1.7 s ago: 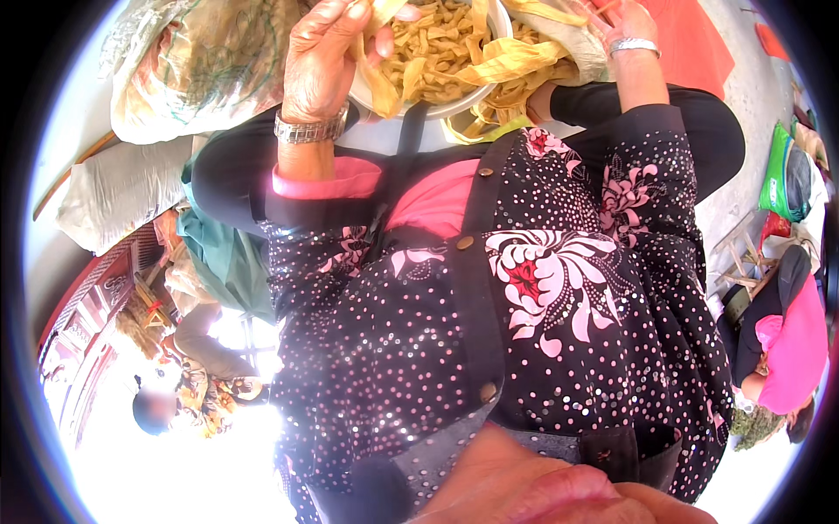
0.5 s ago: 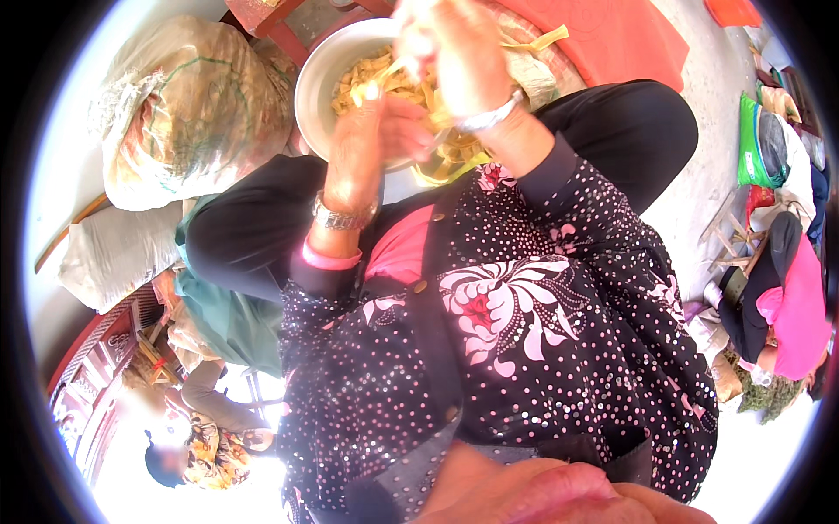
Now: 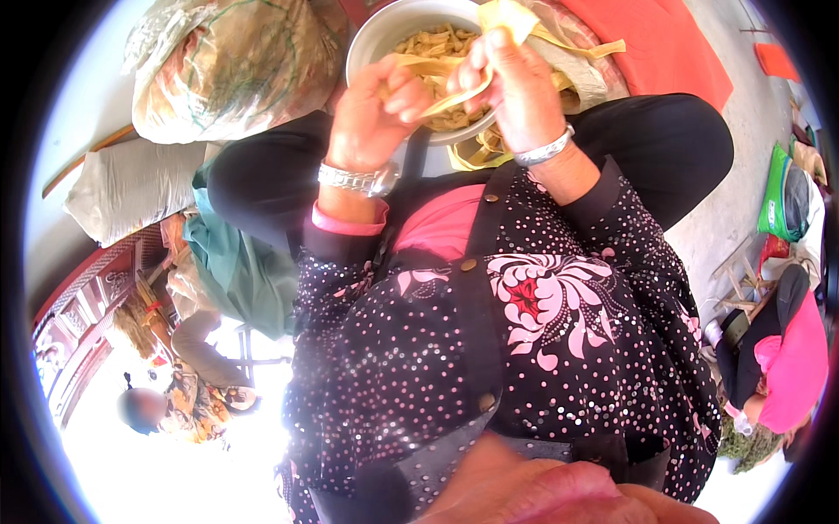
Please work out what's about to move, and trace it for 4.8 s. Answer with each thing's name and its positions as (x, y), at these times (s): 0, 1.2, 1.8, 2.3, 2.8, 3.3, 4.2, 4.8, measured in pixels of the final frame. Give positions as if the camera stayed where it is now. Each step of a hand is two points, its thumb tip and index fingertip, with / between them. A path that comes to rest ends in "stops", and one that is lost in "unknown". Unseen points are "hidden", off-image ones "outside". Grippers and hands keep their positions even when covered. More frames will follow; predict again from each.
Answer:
long yellow tofu skin strip: (465, 89) outside outside outside outside outside outside outside
left hand: (393, 58)/(392, 85) outside outside outside outside outside outside outside
right hand: (495, 34)/(469, 66) outside outside outside outside outside outside/(440, 22) outside

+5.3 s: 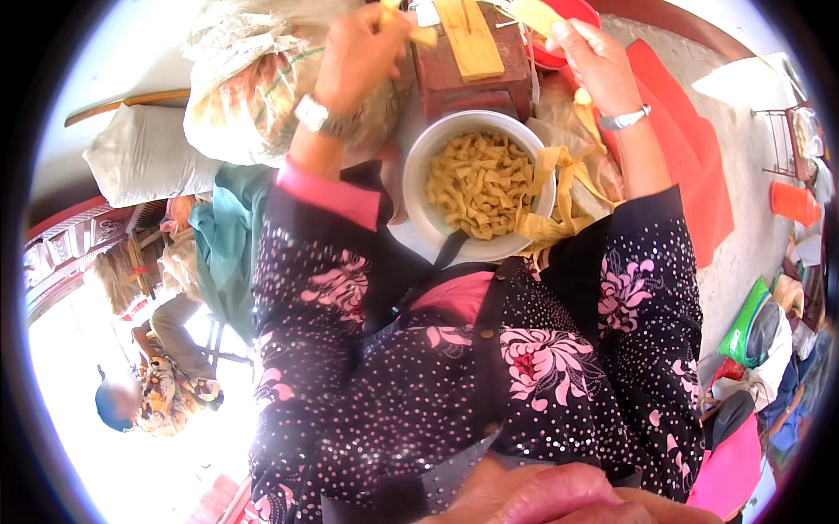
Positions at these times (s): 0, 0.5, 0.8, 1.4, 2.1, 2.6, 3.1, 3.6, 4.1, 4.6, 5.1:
long yellow tofu skin strip: (537, 17) (507, 196) (479, 133) (495, 154) (519, 150) (514, 154) (483, 135) (468, 129) (474, 126) (476, 128) (478, 5)
left hand: (417, 21)/(413, 39) (517, 164)/(531, 176) (501, 147)/(507, 138) (486, 136)/(480, 128) (510, 144)/(531, 102) (518, 115)/(522, 105) (456, 77)/(516, 103) (435, 84)/(484, 107) (404, 66)/(470, 87) (441, 101)/(458, 103) outside
right hand: (549, 33)/(544, 48) (410, 308)/(426, 287) (508, 165)/(498, 161) (498, 149)/(497, 147) (541, 108)/(515, 139) (535, 110)/(505, 121) (582, 104)/(552, 114) (511, 143)/(505, 163) (513, 160)/(521, 172) (518, 155)/(528, 167) (526, 19)/(539, 40)

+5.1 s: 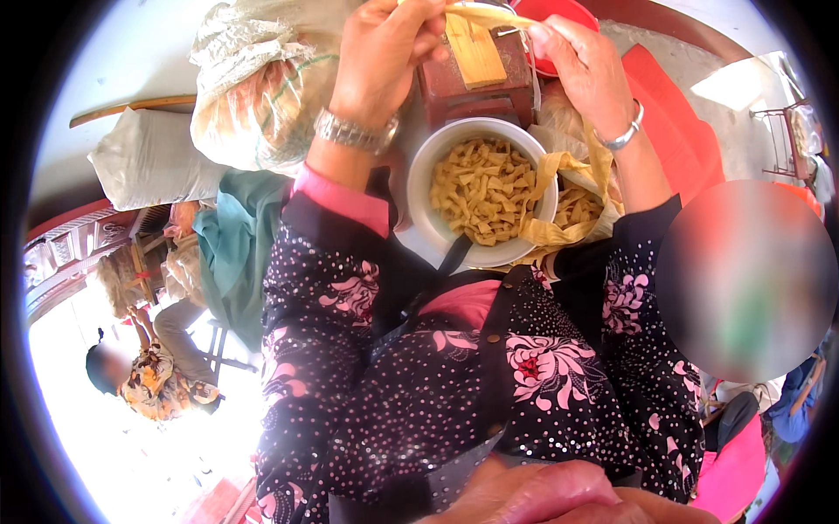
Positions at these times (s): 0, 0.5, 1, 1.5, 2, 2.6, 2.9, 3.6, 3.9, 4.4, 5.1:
long yellow tofu skin strip: (488, 16) (523, 42) (475, 130) (506, 250) (451, 229) (482, 249) (487, 238) (497, 257) (485, 250) (494, 212) (478, 222)
left hand: outside/(446, 3) (398, 13)/(399, 23) (491, 174)/(495, 181) (523, 216)/(534, 239) (442, 217)/(451, 227) (483, 225)/(479, 215) (486, 216)/(489, 198) (493, 226)/(513, 213) (465, 203)/(510, 222) (460, 185)/(484, 194) (443, 192)/(446, 197)
right hand: (533, 31)/(544, 51) (540, 53)/(551, 68) (490, 154)/(488, 144) (408, 325)/(420, 309) (463, 255)/(461, 252) (488, 218)/(489, 232) (501, 231)/(493, 211) (513, 222)/(507, 204) (547, 220)/(530, 218) (533, 229)/(528, 225) (503, 234)/(512, 248)

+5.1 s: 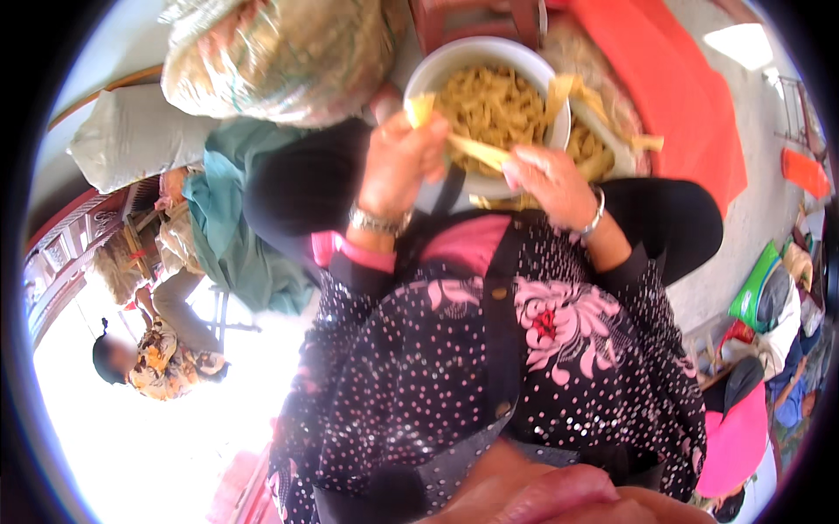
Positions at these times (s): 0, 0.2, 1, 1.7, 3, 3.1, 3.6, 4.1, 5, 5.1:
long yellow tofu skin strip: (478, 151) (482, 91) outside (527, 169) (485, 206) (492, 195) (502, 204) (517, 199) (495, 163) (485, 161)
left hand: (437, 119)/(441, 124) (428, 61)/(434, 68) (441, 28)/(433, 45) (514, 147)/(521, 158) (484, 175)/(475, 167) (485, 169)/(481, 153) (511, 193)/(526, 150) (505, 162)/(538, 164) (484, 141)/(491, 147) (467, 134)/(475, 140)
right hand: (508, 164)/(518, 181) (521, 103)/(531, 123) (551, 11)/(547, 21) (471, 210)/(474, 202) (490, 180)/(488, 174) (499, 188)/(495, 173) (524, 177)/(506, 189) (556, 177)/(541, 148) (509, 173)/(503, 175) (506, 174)/(505, 185)

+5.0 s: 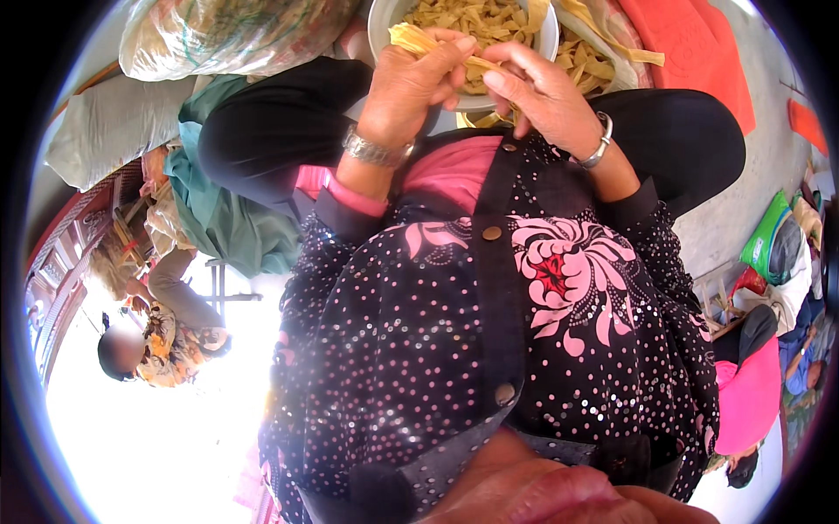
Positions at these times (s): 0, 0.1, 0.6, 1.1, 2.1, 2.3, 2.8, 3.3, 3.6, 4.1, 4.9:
long yellow tofu skin strip: (475, 63) (461, 57) outside hidden (536, 7) (484, 56) (463, 127) (423, 111) (425, 86) (458, 100) (501, 100)
left hand: (458, 38)/(469, 47) (435, 28)/(447, 37) outside unknown
right hand: (492, 71)/(487, 78) (487, 69)/(489, 86) outside unknown

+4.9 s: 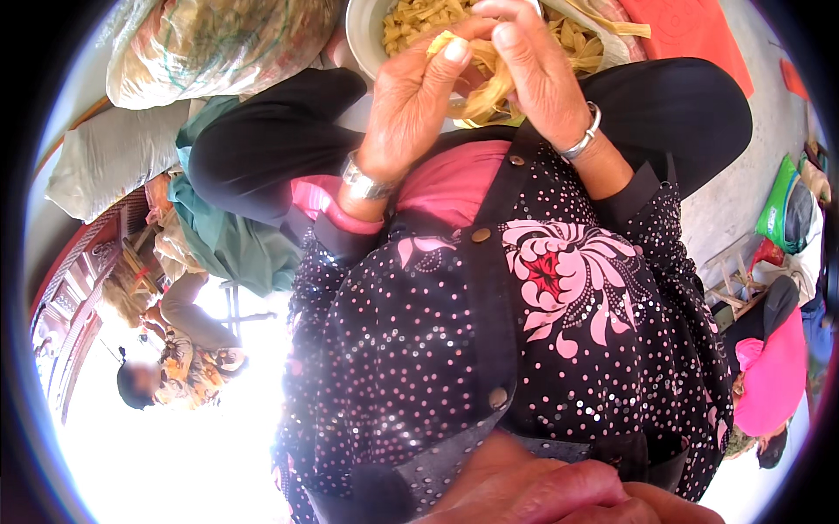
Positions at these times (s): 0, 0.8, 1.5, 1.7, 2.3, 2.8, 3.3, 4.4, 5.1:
long yellow tofu skin strip: (485, 79) (470, 55) (436, 47) (416, 47) hidden hidden outside (373, 59) (378, 38)
left hand: (466, 45)/(485, 33) (358, 19)/(434, 21) (416, 25)/(434, 35) (378, 27)/(390, 30) unknown
right hand: (507, 25)/(474, 14) (547, 51)/(534, 59) (451, 54)/(455, 65) (448, 50)/(461, 70) unknown

